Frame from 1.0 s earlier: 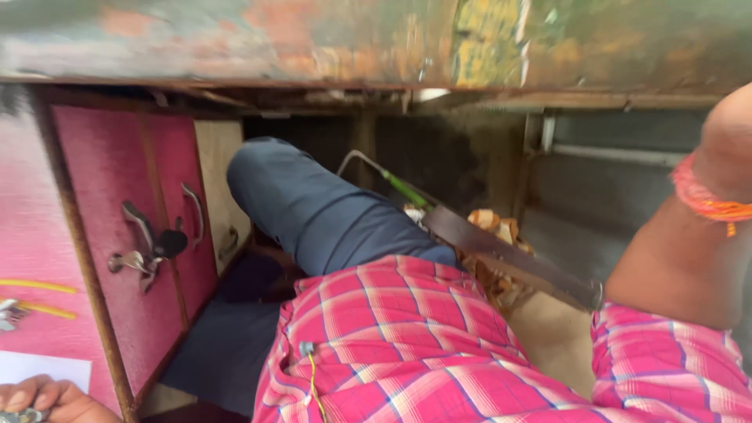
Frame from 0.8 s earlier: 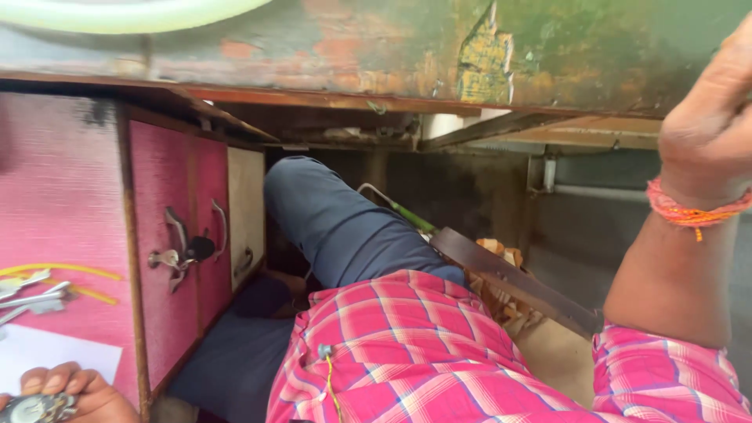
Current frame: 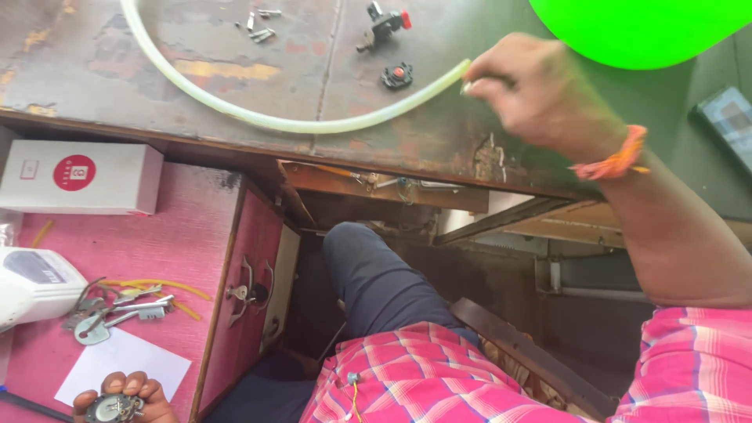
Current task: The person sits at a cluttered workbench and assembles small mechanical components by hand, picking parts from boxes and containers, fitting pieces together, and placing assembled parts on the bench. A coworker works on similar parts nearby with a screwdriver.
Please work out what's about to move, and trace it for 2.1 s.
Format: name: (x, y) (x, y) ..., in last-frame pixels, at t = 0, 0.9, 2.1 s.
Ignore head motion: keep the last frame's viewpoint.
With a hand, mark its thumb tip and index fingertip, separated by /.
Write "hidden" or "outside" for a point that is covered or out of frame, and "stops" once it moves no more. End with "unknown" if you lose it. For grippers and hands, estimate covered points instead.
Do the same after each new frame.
round metal mechanical component: (113, 409) (141, 355) (126, 373)
left hand: (93, 413)/(92, 404) (120, 377)/(119, 344) (108, 387)/(110, 355)

